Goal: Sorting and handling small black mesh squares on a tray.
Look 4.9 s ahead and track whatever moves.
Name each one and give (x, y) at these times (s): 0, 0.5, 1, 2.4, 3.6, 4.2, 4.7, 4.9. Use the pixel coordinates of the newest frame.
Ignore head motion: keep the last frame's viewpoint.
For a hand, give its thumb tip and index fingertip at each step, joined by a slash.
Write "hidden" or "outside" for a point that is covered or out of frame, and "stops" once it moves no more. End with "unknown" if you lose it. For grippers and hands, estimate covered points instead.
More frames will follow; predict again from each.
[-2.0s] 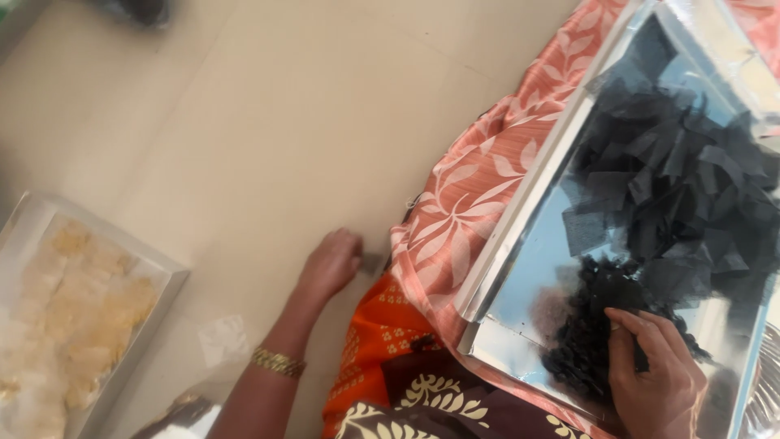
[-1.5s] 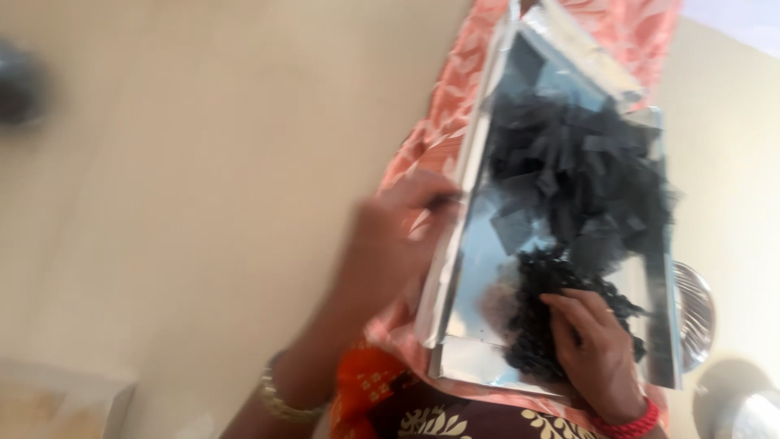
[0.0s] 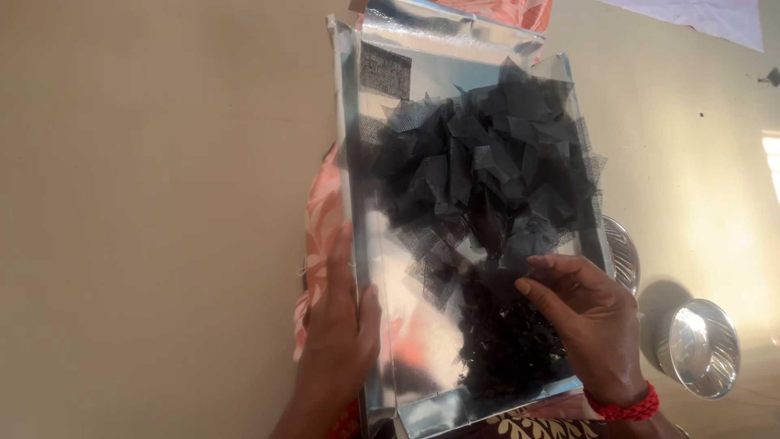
silver foil tray: (469, 219) (473, 238) (481, 244) (460, 240) stops
black mesh square: (502, 283) (415, 373) stops
black mesh square: hidden hidden (467, 295) (509, 305) (525, 309) (529, 309) stops
left hand: (373, 293)/(339, 226) (370, 295)/(336, 227) (380, 287)/(341, 221) (506, 290)/(513, 285) (518, 295)/(526, 291) (519, 298)/(530, 292) stops
right hand: (528, 289)/(533, 261) (442, 341)/(429, 307) (507, 310)/(487, 290) (601, 291)/(598, 281) (585, 291)/(585, 279) (585, 296)/(584, 282) (655, 281)/(652, 274) (615, 303)/(606, 289)

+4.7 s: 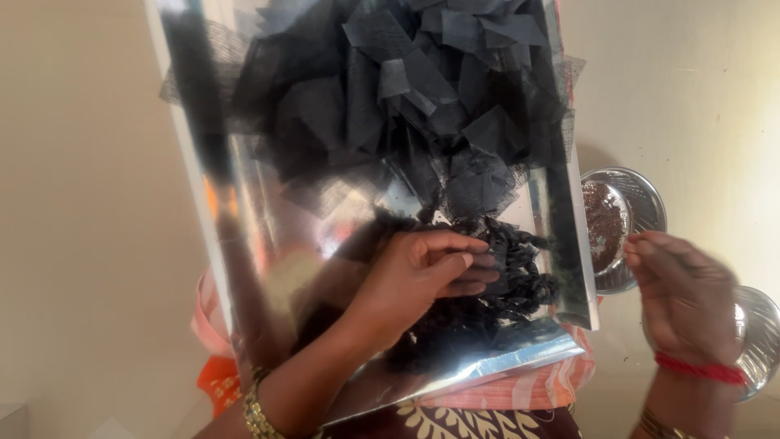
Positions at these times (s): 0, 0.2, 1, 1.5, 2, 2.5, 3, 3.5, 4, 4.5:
black mesh square: (480, 267) (481, 269) (472, 278) (474, 279) (474, 276) (494, 276) (489, 291) (493, 297) (495, 294) (489, 294)
left hand: (466, 254)/(487, 246) (467, 256)/(488, 251) (466, 267)/(487, 256) (466, 266)/(486, 259) (464, 264)/(488, 255) (470, 263)/(496, 258) (474, 287)/(494, 276) (481, 294)/(499, 283) (500, 339)/(493, 282) (491, 318)/(491, 281)
right hand: (651, 248)/(650, 238) (585, 270)/(576, 252) (498, 279)/(488, 259) (510, 286)/(498, 264) (498, 277)/(502, 228) (519, 327)/(512, 273) (511, 317)/(498, 289) (518, 314)/(507, 295) (515, 312)/(508, 293) (503, 310)/(500, 292)

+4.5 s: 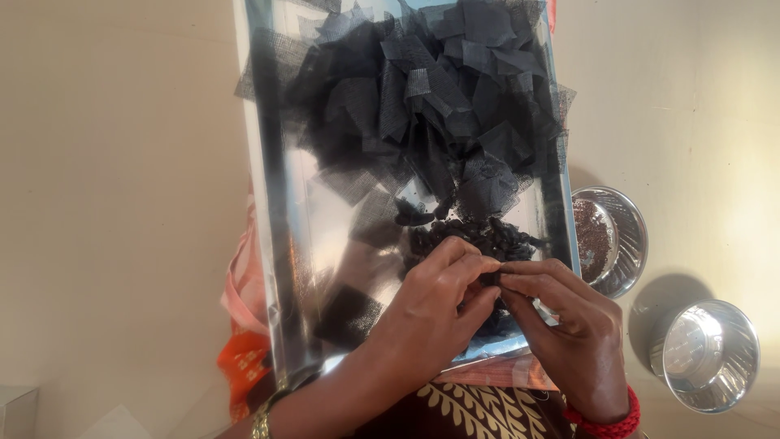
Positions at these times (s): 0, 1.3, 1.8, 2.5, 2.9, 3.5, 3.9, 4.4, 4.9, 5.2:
left hand: (495, 296)/(496, 265) (485, 272)/(484, 253) (486, 282)/(497, 250) (498, 283)/(501, 240) (497, 278)/(501, 227) (495, 282)/(504, 231) (484, 266)/(490, 237) (488, 274)/(493, 257) (485, 282)/(489, 263) (490, 287)/(492, 268)
right hand: (505, 294)/(503, 276) (486, 297)/(490, 250) (514, 287)/(512, 256) (513, 297)/(508, 261) (513, 276)/(507, 256) (514, 275)/(512, 262) (519, 273)/(516, 254) (517, 279)/(508, 268) (492, 321)/(488, 271) (511, 304)/(505, 282)

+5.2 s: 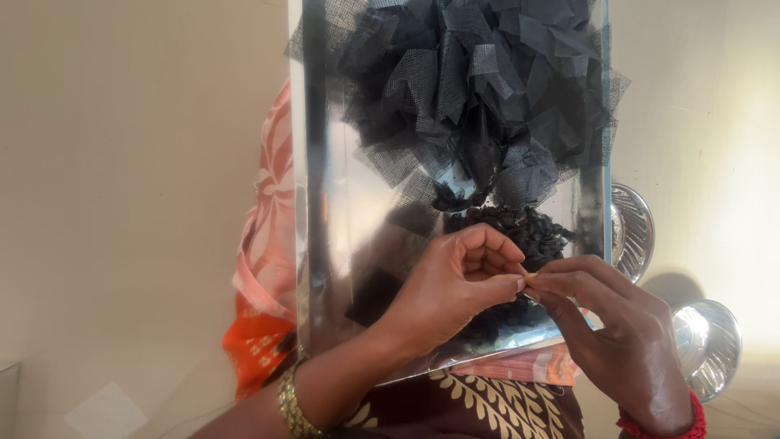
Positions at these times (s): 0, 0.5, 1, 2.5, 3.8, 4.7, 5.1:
black mesh square: (526, 278) (546, 281) (538, 281) (533, 300) (517, 299) hidden hidden
black mesh square: hidden hidden hidden hidden hidden (437, 188) (409, 170)
left hand: (520, 281)/(521, 262) (538, 292)/(536, 278) (525, 281)/(516, 263) (543, 314)/(537, 298) (517, 291)/(510, 275) (511, 311)/(514, 296) (516, 299)/(523, 285)
right hand: (538, 300)/(534, 277) (557, 280)/(558, 266) (534, 304)/(542, 251) (540, 289)/(548, 257) (527, 315)/(520, 256) (519, 228)/(507, 189) (444, 216)/(403, 188)

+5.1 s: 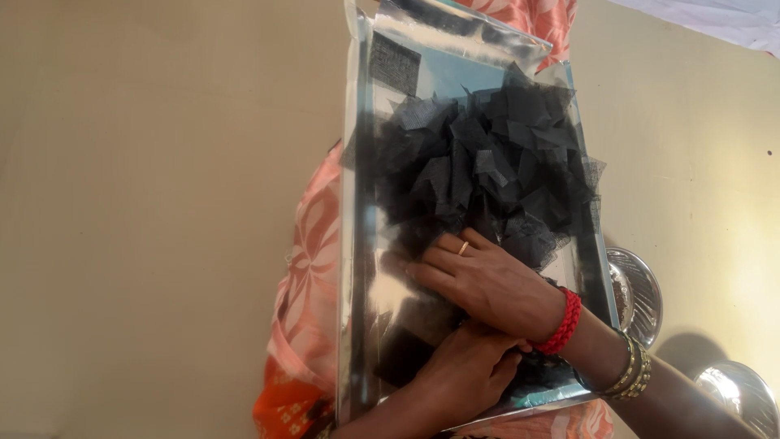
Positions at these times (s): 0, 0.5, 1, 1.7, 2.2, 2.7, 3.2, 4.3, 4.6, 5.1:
silver foil tray: (473, 213) (473, 213) (473, 213) (473, 213) (454, 224) (436, 226) (426, 243) stops
black mesh square: (412, 254) (517, 272) (535, 295) (503, 321) (502, 315) (523, 320) (515, 325) (517, 329) stops
left hand: (520, 364)/(525, 350) (499, 312)/(502, 310) (492, 299)/(482, 253) (492, 308)/(500, 303) (482, 299)/(489, 293) (502, 305)/(509, 300) (495, 310)/(504, 306) (500, 316)/(514, 314) stops
right hand: (445, 290)/(408, 268) (546, 284)/(542, 275) (557, 307)/(560, 286) (590, 293)/(603, 271) (570, 305)/(592, 255) (556, 316)/(574, 271) (574, 310)/(573, 294) (585, 313)/(581, 304) (606, 311)/(603, 301) (550, 341)/(536, 322)

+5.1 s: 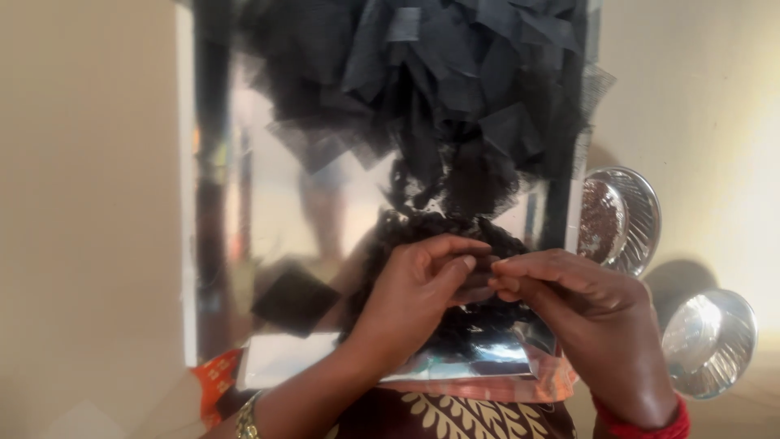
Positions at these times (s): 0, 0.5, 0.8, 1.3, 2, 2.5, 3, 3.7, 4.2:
black mesh square: (480, 273) (473, 273) (474, 274) (471, 272) (472, 271) (473, 268) (481, 270) (480, 272) (482, 291)
left hand: (470, 254)/(491, 249) (468, 270)/(492, 256) (466, 269)/(492, 257) (464, 266)/(490, 254) (463, 265)/(489, 251) (464, 262)/(488, 250) (458, 261)/(486, 248) (460, 261)/(486, 251) (467, 284)/(495, 271)
right hand: (521, 285)/(508, 262) (515, 285)/(494, 265) (508, 286)/(495, 264) (510, 284)/(494, 264) (517, 288)/(502, 266) (506, 290)/(494, 272) (641, 216)/(637, 202) (541, 317)/(546, 265) (509, 311)/(497, 286)

